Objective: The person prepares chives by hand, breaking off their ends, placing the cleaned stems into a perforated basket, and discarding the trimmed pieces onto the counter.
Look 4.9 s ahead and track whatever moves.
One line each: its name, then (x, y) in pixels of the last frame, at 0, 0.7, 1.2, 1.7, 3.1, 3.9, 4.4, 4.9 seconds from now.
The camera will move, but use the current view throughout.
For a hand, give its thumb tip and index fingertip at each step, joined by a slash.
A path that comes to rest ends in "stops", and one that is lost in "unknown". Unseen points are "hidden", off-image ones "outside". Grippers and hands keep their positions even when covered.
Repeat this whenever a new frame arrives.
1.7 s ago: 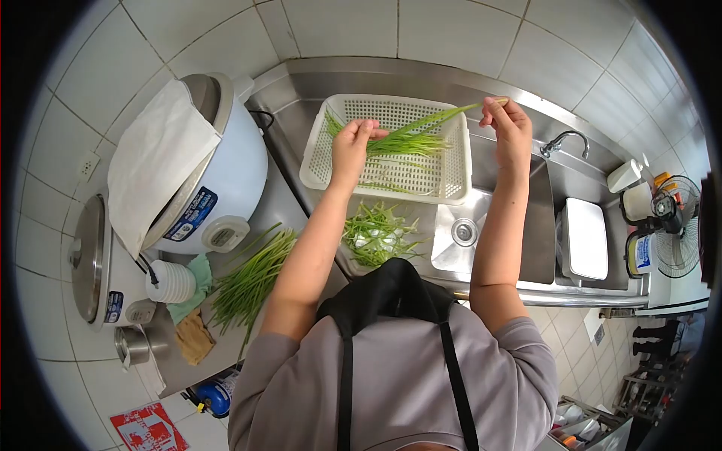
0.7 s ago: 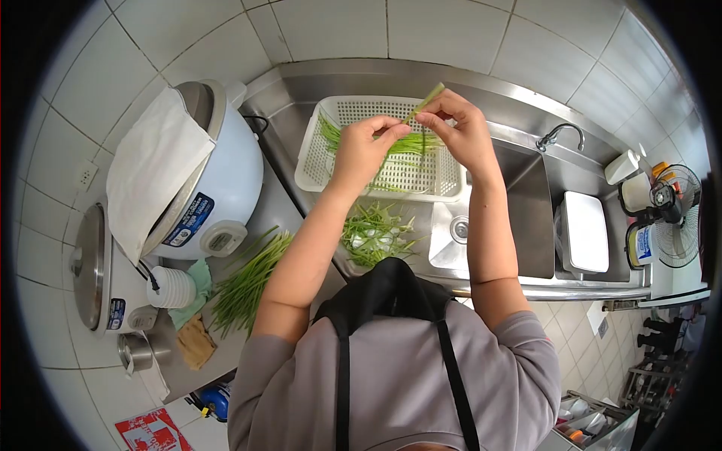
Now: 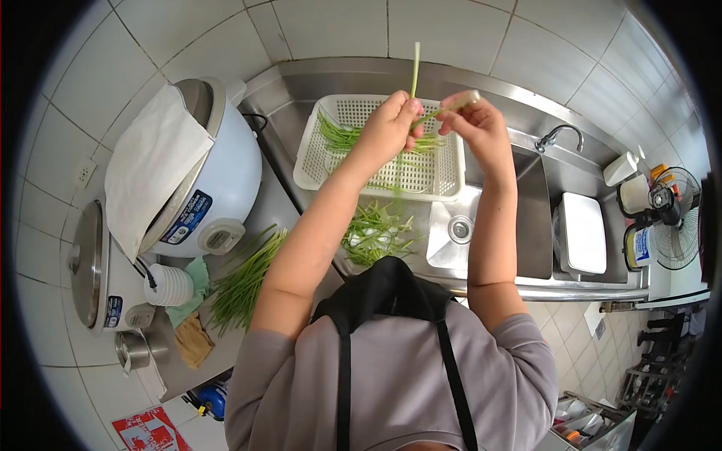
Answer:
long green chive stalk with white base: (411, 113) (369, 115) (330, 104) (314, 105) (267, 140) (251, 268) hidden hidden
left hand: (414, 102)/(417, 116) (370, 84)/(385, 96) (316, 61)/(335, 66) (286, 68)/(306, 70) (223, 116)/(230, 125) (249, 268)/(246, 262) (275, 281)/(242, 243) (286, 274)/(248, 239)
right hand: (447, 114)/(444, 108) (452, 93)/(445, 88) (354, 162)/(356, 155) (405, 130)/(398, 131) (384, 177)/(385, 184) (374, 217)/(369, 201) (396, 144)/(397, 142) (412, 146)/(409, 143)

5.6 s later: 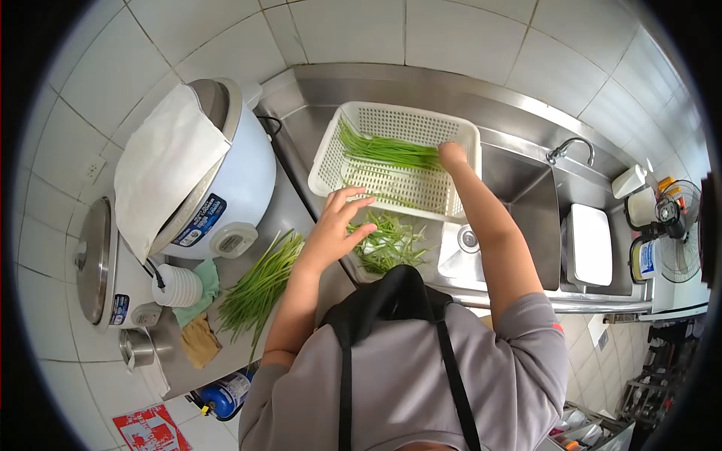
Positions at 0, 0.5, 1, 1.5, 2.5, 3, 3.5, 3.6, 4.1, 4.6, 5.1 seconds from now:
forked green chive stalk with white base: hidden (411, 120) (408, 110) (404, 118) (394, 127) (394, 129) (375, 125) (367, 121) (352, 112) (352, 120) (356, 119)
left hand: (374, 228)/(373, 201) (394, 154)/(394, 140) (410, 116)/(406, 110) (399, 124)/(400, 119) (397, 121)/(399, 127) (398, 129)/(399, 133) (379, 117)/(389, 119) (371, 110)/(382, 110) (337, 85)/(351, 84) (323, 81)/(331, 84) (331, 84)/(337, 86)
right hand: (443, 151)/(441, 148) (452, 104)/(446, 99) (444, 94)/(442, 88) (419, 104)/(419, 104) (429, 114)/(424, 118) (431, 111)/(431, 111) (431, 150)/(436, 147) (411, 196)/(417, 189) (402, 169)/(403, 160) (413, 141)/(409, 141) (400, 154)/(390, 152)

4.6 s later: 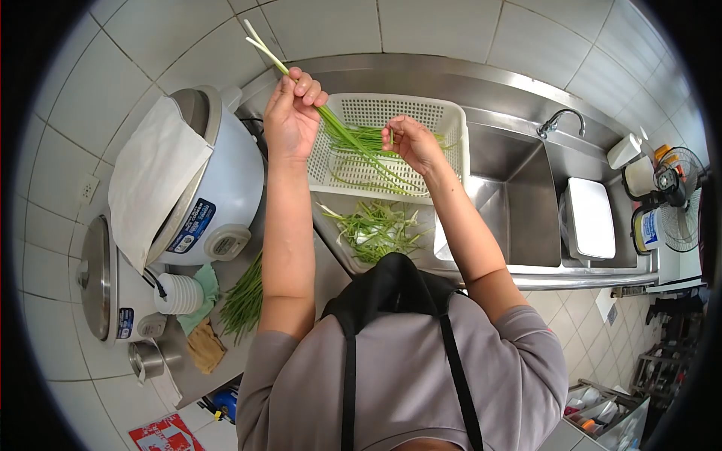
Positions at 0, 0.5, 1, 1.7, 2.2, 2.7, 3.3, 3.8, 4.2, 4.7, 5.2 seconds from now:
forked green chive stalk with white base: (322, 109) (328, 108) (322, 109) (324, 112) (304, 109) (313, 110) (303, 110) (299, 110) (341, 123) (358, 135) (349, 139)
left hand: (288, 75)/(297, 77) (297, 77)/(303, 78) (289, 77)/(294, 80) (293, 82)/(301, 86) (268, 80)/(278, 83) (278, 81)/(288, 84) (264, 82)/(272, 85) (284, 91)/(294, 74) (346, 122)/(352, 107) (357, 124)/(368, 122) (348, 127)/(350, 123)
right hand: (391, 125)/(387, 125) (377, 138)/(368, 138) (395, 124)/(389, 123) (394, 133)/(392, 135) (377, 163)/(378, 164) (395, 139)/(394, 141) (380, 163)/(376, 166) (361, 234)/(363, 227) (384, 138)/(388, 135) (379, 98)/(374, 102) (364, 126)/(369, 132)

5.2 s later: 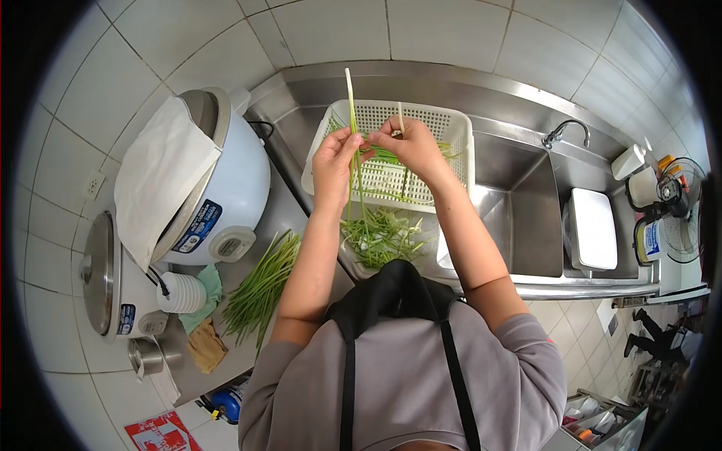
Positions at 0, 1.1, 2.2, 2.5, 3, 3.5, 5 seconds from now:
forked green chive stalk with white base: (357, 147) (356, 152) (360, 132) (360, 137) (341, 163) (347, 172) (255, 198)
left hand: (356, 135)/(358, 131) (357, 153)/(359, 153) (366, 129)/(359, 130) (364, 135)/(362, 138) (342, 141)/(356, 146) (353, 140)/(369, 144) (217, 175)/(229, 175)
right hand: (372, 134)/(377, 140) (402, 139)/(404, 138) (416, 124)/(410, 115) (392, 126)/(394, 123) (370, 147)/(364, 141) (382, 102)/(373, 105) (339, 227)/(345, 222)

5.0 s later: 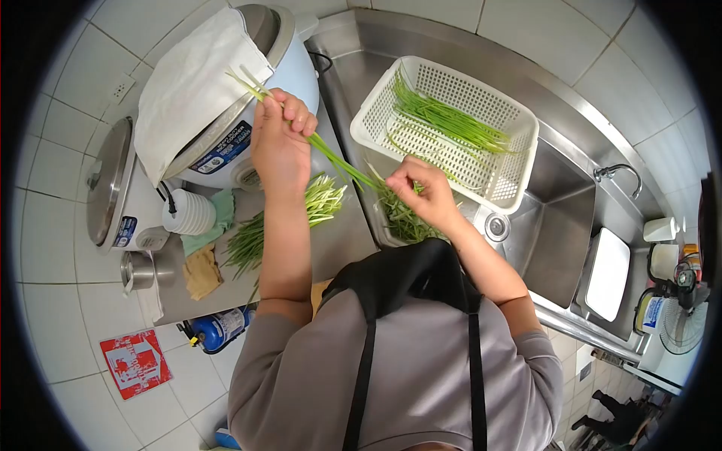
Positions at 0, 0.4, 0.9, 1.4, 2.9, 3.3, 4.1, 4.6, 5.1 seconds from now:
forked green chive stalk with white base: (305, 133) (333, 122) (285, 139) (293, 212) hidden hidden hidden hidden hidden
thin green chive stalk: hidden hidden hidden hidden (485, 121) (454, 106) (403, 49) (286, 97) (287, 210)
left hand: (266, 96)/(282, 99) (302, 90)/(317, 93) (296, 130)/(307, 137) (296, 218)/(283, 190) (465, 130)/(465, 126) (481, 110)/(486, 108) (387, 11)/(405, 7) (288, 99)/(309, 95) (278, 204)/(277, 197)
right hand: (388, 190)/(395, 186) (393, 176)/(397, 172) (439, 196)/(450, 209) (471, 174)/(471, 173) (533, 130)/(532, 124) (526, 98)/(524, 88) (453, 140)/(440, 151) (419, 183)/(414, 185) (471, 167)/(459, 160)

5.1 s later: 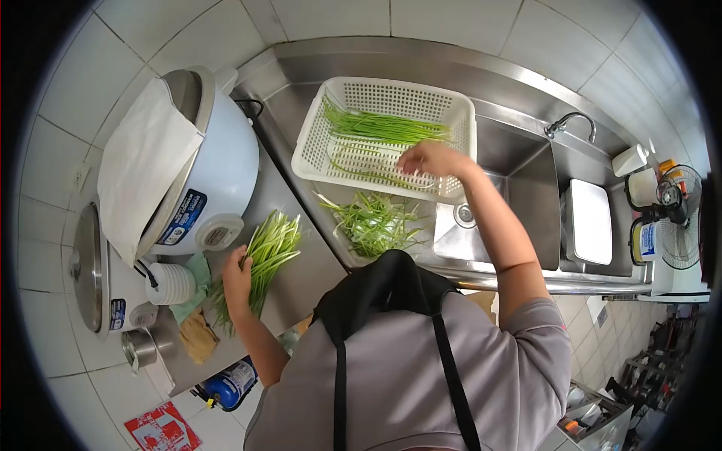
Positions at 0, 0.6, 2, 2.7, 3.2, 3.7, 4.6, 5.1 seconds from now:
green chive stalk with curved white base: hidden (389, 116) (342, 108) (362, 103) (314, 107) (290, 111) (277, 114) (291, 127)
left hand: (245, 256)/(243, 249) (306, 194)/(308, 179) (346, 97)/(352, 101) (370, 87)/(377, 96) (290, 71)/(309, 74) (248, 80)/(263, 80) (228, 84)/(241, 85) (259, 95)/(275, 85)
right hand: (413, 169)/(400, 167) (443, 102)/(440, 98) (453, 107)/(451, 106) (454, 95)/(446, 97) (376, 167)/(377, 166) (393, 138)/(389, 144) (367, 177)/(353, 185) (349, 219)/(358, 206)

